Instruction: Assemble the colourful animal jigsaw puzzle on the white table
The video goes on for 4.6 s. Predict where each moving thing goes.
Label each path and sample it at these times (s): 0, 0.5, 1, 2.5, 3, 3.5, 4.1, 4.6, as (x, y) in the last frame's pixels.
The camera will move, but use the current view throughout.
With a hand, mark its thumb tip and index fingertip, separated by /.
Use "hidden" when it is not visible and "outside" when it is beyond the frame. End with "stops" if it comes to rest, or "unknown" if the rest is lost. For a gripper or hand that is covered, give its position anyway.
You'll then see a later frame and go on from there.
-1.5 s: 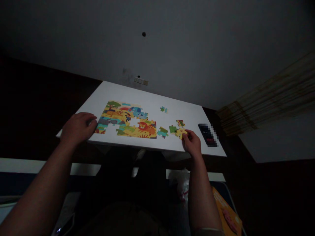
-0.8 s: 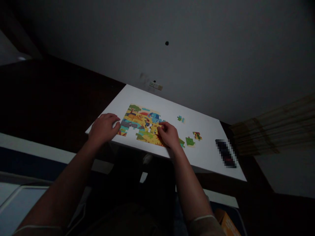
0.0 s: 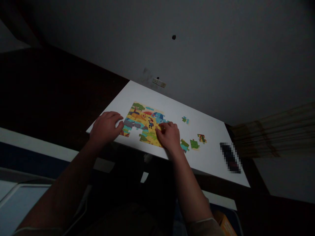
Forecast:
yellow and brown puzzle piece: (202, 138) (202, 138) (202, 138) (179, 141) (170, 137) (172, 137) (171, 138) (170, 140)
right hand: (157, 129)/(157, 127) (192, 132)/(191, 129) (202, 138)/(202, 138) (186, 139)/(182, 136) (172, 140)/(171, 132) (171, 142)/(171, 132) (171, 142)/(172, 133) (171, 140)/(171, 138)

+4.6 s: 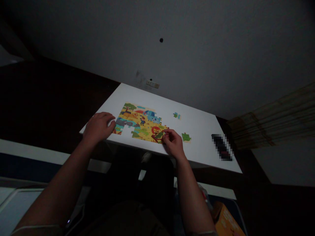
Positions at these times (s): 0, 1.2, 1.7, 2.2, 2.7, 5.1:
yellow and brown puzzle piece: (160, 135) (164, 135) (170, 132) (167, 124) (164, 123) (164, 125)
right hand: (162, 135)/(163, 133) (164, 139)/(164, 128) (174, 132)/(177, 128) (169, 122)/(172, 121) (166, 121)/(165, 119) unknown

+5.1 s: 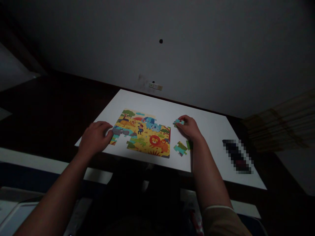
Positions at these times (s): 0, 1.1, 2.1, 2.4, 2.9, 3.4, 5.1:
green treetop puzzle piece: (188, 145) (188, 145) (188, 145) (188, 145) (188, 145) (191, 145) (201, 150)

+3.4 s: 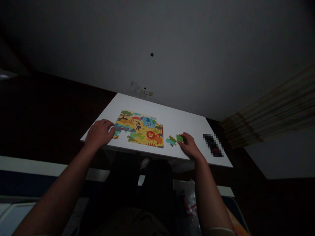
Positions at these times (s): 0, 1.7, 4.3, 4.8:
green treetop puzzle piece: (180, 138) (187, 140) (186, 140) hidden
right hand: (179, 142)/(178, 137) (184, 139)/(191, 138) (185, 138)/(187, 140) unknown

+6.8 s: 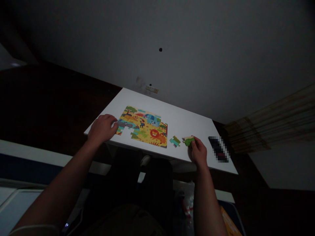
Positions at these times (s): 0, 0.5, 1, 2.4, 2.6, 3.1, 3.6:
green treetop puzzle piece: (188, 140) (189, 140) (187, 140) (188, 139) (185, 137) (165, 120) (164, 120)
right hand: (191, 140)/(191, 139) (191, 140)/(190, 139) (190, 139)/(190, 140) (189, 140)/(193, 137) (188, 138)/(190, 135) (168, 119)/(169, 117) (167, 120)/(166, 117)

